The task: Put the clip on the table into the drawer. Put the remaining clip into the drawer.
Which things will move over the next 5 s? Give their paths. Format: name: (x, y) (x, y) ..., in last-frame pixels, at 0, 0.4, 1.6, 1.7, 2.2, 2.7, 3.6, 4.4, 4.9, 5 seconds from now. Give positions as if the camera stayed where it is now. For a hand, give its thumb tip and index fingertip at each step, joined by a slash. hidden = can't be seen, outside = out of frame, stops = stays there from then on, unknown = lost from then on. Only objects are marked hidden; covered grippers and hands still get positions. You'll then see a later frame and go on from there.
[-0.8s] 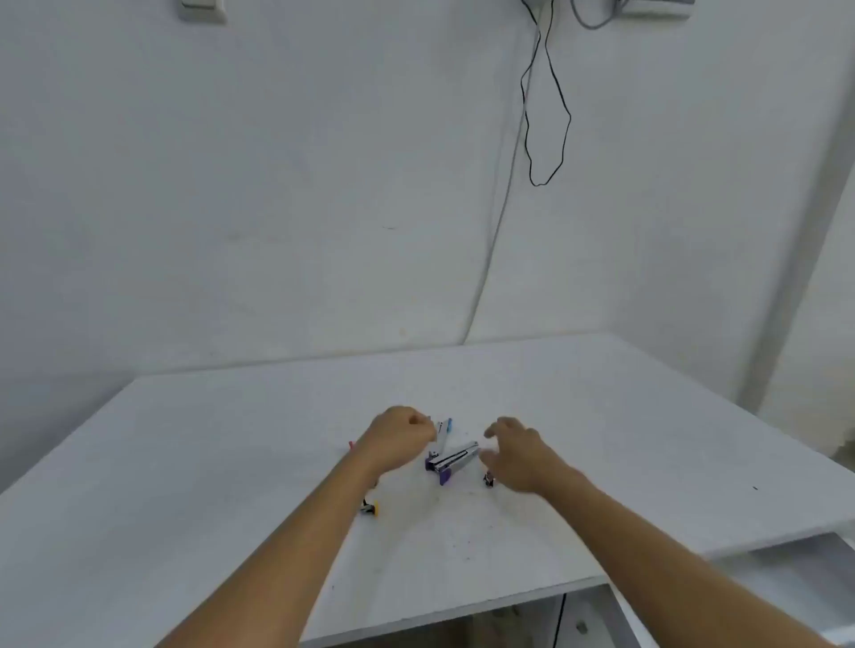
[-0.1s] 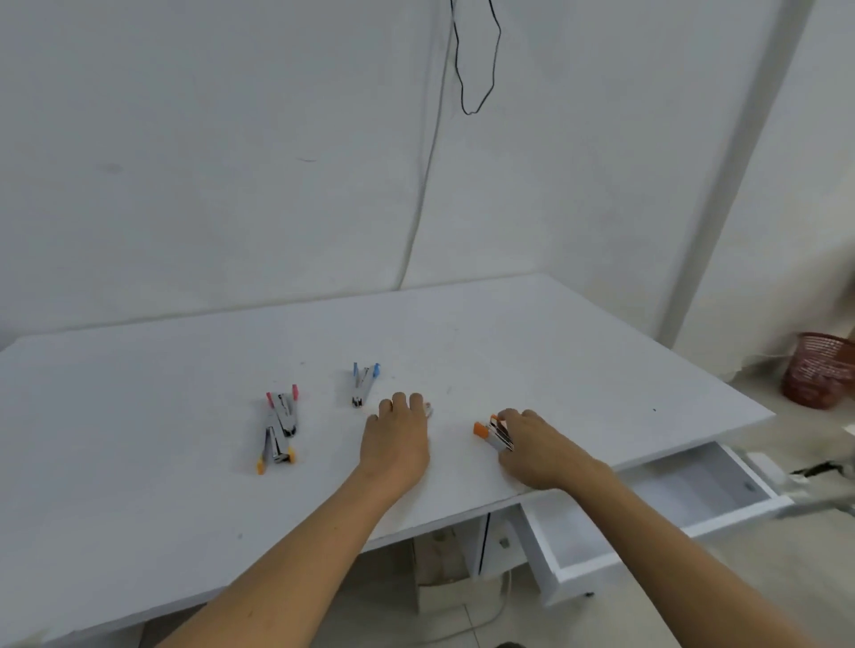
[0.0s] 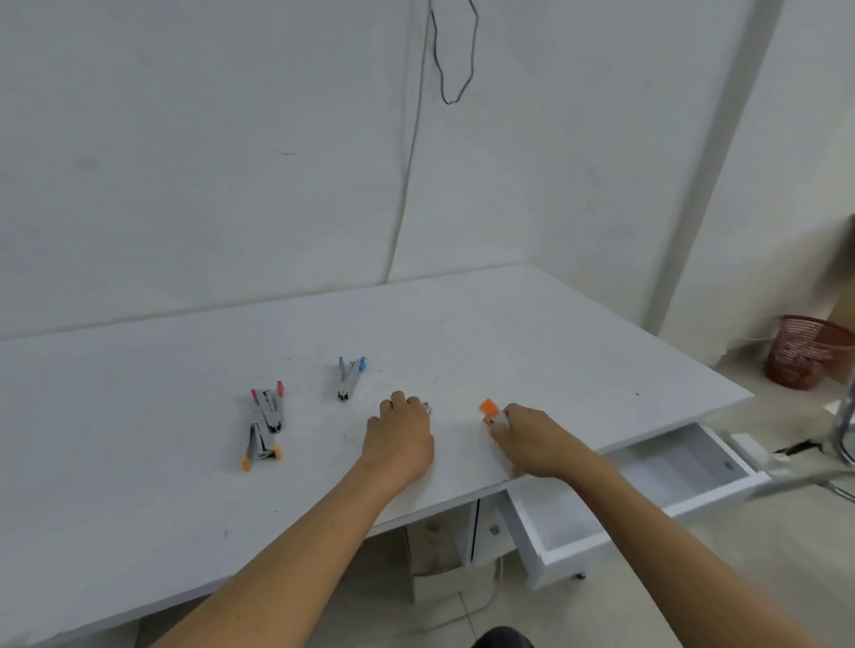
purple-tipped stapler clip: (427, 409) (511, 505) hidden hidden (541, 502) stops
orange-tipped stapler clip: (494, 414) (629, 472) (594, 490) stops
blue-tipped stapler clip: (349, 378) (349, 378) (349, 378) (349, 378) (349, 378) (349, 378) (561, 420) (649, 454) (653, 465) (653, 465)
pink-tipped stapler clip: (270, 408) (270, 408) (270, 408) (270, 408) (270, 408) (270, 408) (427, 421) (616, 490) (626, 471) (626, 471)
left hand: (418, 424)/(414, 407) (544, 482)/(537, 491) (583, 516)/(576, 497) (579, 517)/(576, 508) (346, 433)/(351, 409) (292, 424)/(280, 399) (403, 434)/(409, 422) (613, 494)/(607, 494) (625, 500)/(633, 512) (612, 498)/(631, 504)
right hand: (490, 419)/(499, 431) (622, 461)/(586, 476) (611, 457)/(592, 456) (597, 439)/(577, 439) (443, 436)/(429, 430) (322, 423)/(329, 386) (556, 408)/(534, 406) (673, 475)/(664, 467) (699, 455)/(665, 446) (664, 440)/(632, 433)

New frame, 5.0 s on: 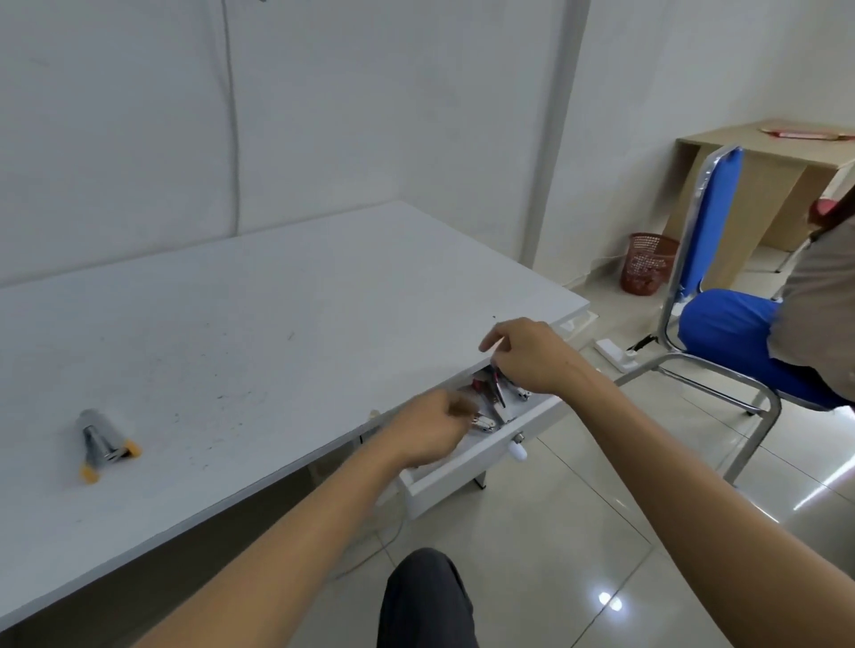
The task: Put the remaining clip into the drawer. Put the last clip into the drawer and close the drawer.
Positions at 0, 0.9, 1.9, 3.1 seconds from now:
yellow-tipped stapler clip: (106, 444) hidden (468, 397) (462, 399)
white desk drawer: (494, 425) (494, 425) (494, 425) (488, 408)
left hand: (462, 418)/(480, 419) (41, 488)/(41, 456) (401, 410)/(413, 383) (442, 471)/(417, 371)
right hand: (507, 355)/(482, 354) (114, 449)/(73, 414) (488, 394)/(483, 408) (479, 430)/(508, 412)

